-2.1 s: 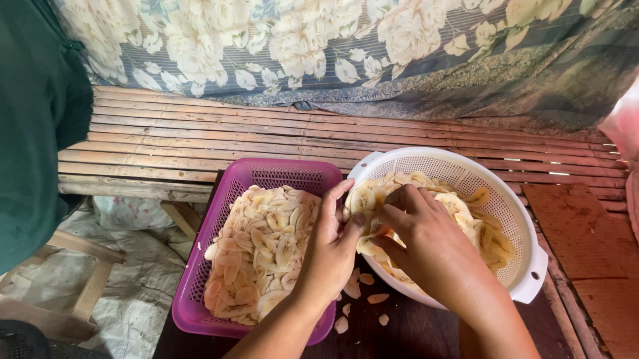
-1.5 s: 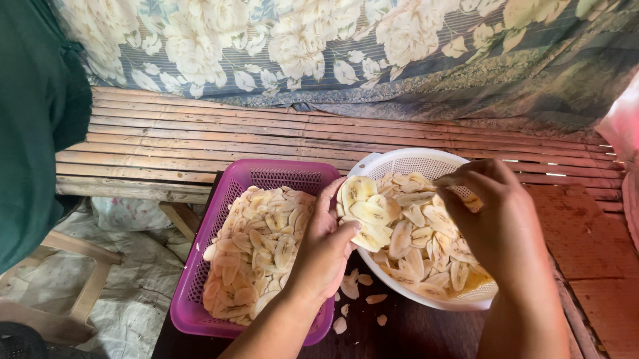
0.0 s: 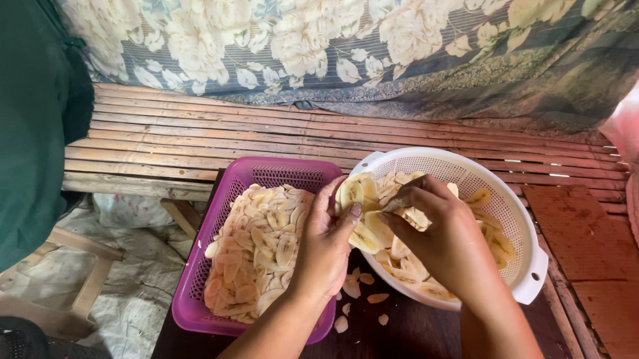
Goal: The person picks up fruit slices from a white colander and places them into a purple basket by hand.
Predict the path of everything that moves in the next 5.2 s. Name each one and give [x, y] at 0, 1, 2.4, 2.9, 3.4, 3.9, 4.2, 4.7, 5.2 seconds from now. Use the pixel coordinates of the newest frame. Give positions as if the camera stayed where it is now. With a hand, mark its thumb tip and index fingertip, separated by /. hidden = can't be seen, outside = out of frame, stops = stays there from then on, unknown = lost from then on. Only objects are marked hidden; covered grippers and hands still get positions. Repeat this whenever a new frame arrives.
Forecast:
handful of banana slices: [361, 210] [349, 192] [358, 196] [361, 196] [352, 188] [359, 198] [350, 193] [368, 198] [375, 204]
left hand: [355, 209]/[350, 182] [327, 204]/[334, 168] [366, 230]/[347, 174] [360, 222]/[339, 169] [347, 206]/[331, 167] [361, 211]/[351, 183] [359, 211]/[351, 183] [347, 209]/[364, 180] [358, 209]/[373, 189]
right hand: [386, 218]/[394, 206] [355, 236]/[352, 207] [382, 235]/[379, 209] [474, 193]/[485, 177] [421, 211]/[411, 208] [442, 200]/[438, 191] [415, 207]/[408, 207] [485, 178]/[491, 175] [384, 211]/[389, 198]

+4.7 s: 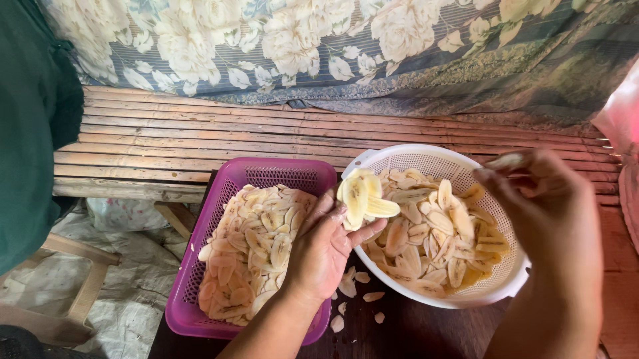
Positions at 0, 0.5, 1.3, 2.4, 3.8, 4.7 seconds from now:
handful of banana slices: [363, 197] [371, 204] [369, 196] [357, 186] [376, 194] [374, 193]
left hand: [342, 209]/[360, 180] [354, 209]/[369, 189] [388, 216]/[379, 184] [367, 199]/[361, 183] [376, 204]/[380, 190] [390, 218]/[384, 186]
right hand: [482, 177]/[488, 173] [380, 211]/[385, 198] [431, 181]/[432, 172] [443, 193]/[436, 174] [396, 218]/[390, 186] [406, 216]/[408, 201]

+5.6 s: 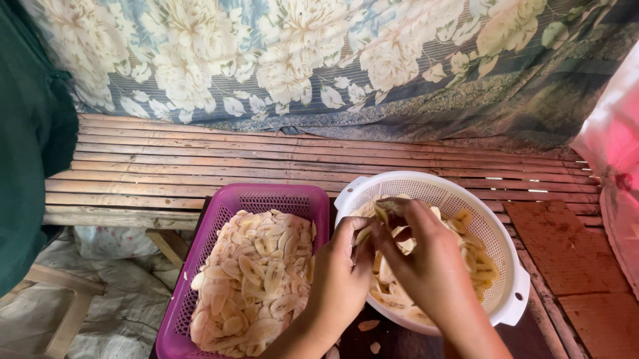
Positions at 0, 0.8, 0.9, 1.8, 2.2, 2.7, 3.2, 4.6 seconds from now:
handful of banana slices: [365, 229] [382, 243] [380, 242] hidden hidden hidden hidden hidden
handful of banana slices: hidden hidden hidden hidden [273, 257] [278, 270] [307, 214] [356, 221]
left hand: [370, 242]/[368, 223] [381, 241]/[384, 223] [382, 240]/[382, 221] [307, 224]/[313, 202] [245, 268]/[291, 255] [265, 271]/[293, 260] [304, 218]/[314, 210] [357, 233]/[368, 219]
right hand: [379, 232]/[385, 211] [420, 225]/[417, 219] [442, 212]/[439, 209] [464, 206]/[464, 213] [466, 204]/[473, 212] [458, 208]/[462, 213] [375, 236]/[376, 218] [463, 192]/[456, 187]

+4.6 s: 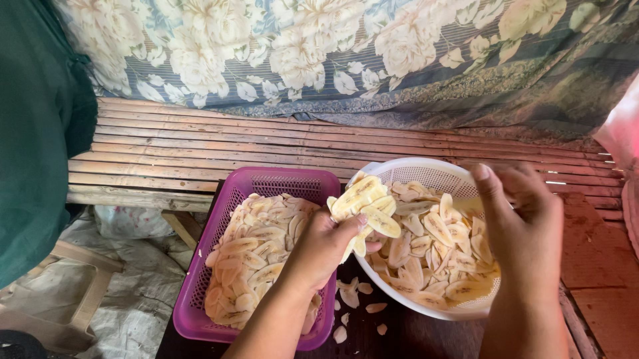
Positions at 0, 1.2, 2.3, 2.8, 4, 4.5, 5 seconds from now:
handful of banana slices: [363, 206] [377, 231] [355, 205] [349, 201] [346, 188] stops
left hand: [364, 218]/[376, 205] [376, 237]/[385, 229] [357, 216]/[368, 200] [359, 212]/[366, 196] [345, 203]/[359, 182] [366, 216]/[367, 190] [371, 217]/[367, 190]
right hand: [476, 179]/[469, 174] [397, 216]/[402, 197] [432, 195]/[437, 187] [379, 227]/[380, 197] [376, 230]/[380, 221] [396, 215]/[397, 200] [399, 208]/[405, 203]

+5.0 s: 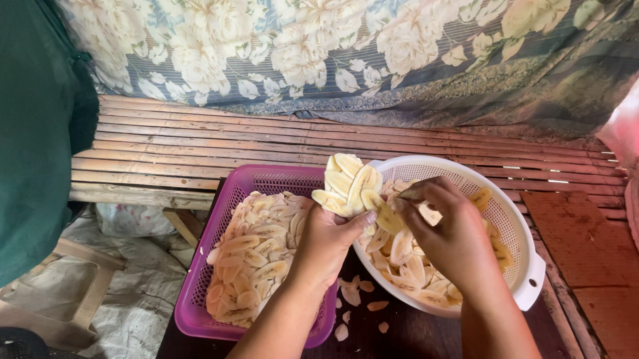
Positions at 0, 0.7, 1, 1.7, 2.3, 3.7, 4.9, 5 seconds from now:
handful of banana slices: [348, 186] [358, 189] [368, 197] [365, 197] [353, 190] [358, 197] [368, 202] [368, 202]
left hand: [373, 214]/[369, 187] [350, 206]/[365, 184] [364, 218]/[375, 199] [346, 200]/[372, 188] [342, 193]/[364, 175] [356, 201]/[369, 184] [361, 203]/[379, 196] [360, 203]/[379, 195]
right hand: [400, 205]/[407, 200] [402, 212]/[406, 191] [390, 208]/[406, 180] [394, 205]/[402, 190] [460, 183]/[462, 189] [445, 201]/[444, 187] [452, 177]/[454, 165] [441, 184]/[439, 170]

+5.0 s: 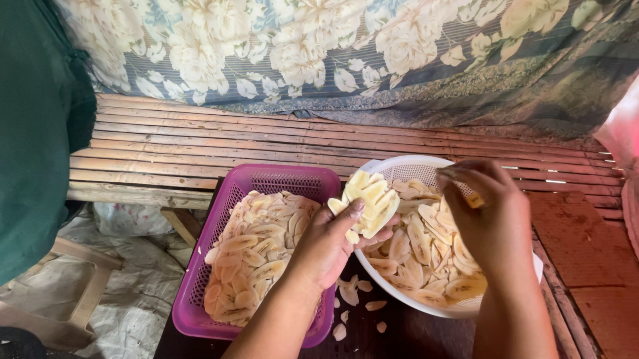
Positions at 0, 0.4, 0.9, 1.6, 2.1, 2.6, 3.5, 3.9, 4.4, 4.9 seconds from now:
handful of banana slices: [367, 202] [363, 201] [355, 193] [351, 191] [355, 192] [351, 193] [357, 184] [343, 177] [371, 189] [361, 186]
left hand: [360, 203]/[378, 195] [354, 200]/[364, 191] [367, 210]/[369, 193] [375, 213]/[370, 187] [380, 217]/[374, 194] [343, 205]/[364, 181] [325, 190]/[374, 178] [314, 188]/[353, 162] [335, 205]/[386, 190] [343, 196]/[369, 173]
right hand: [440, 184]/[438, 170] [400, 211]/[403, 202] [407, 213]/[405, 197] [412, 210]/[415, 197] [415, 209]/[413, 196] [410, 213]/[408, 199] [373, 234]/[376, 209] [390, 221]/[383, 213] [376, 231]/[386, 205] [427, 241]/[428, 215]

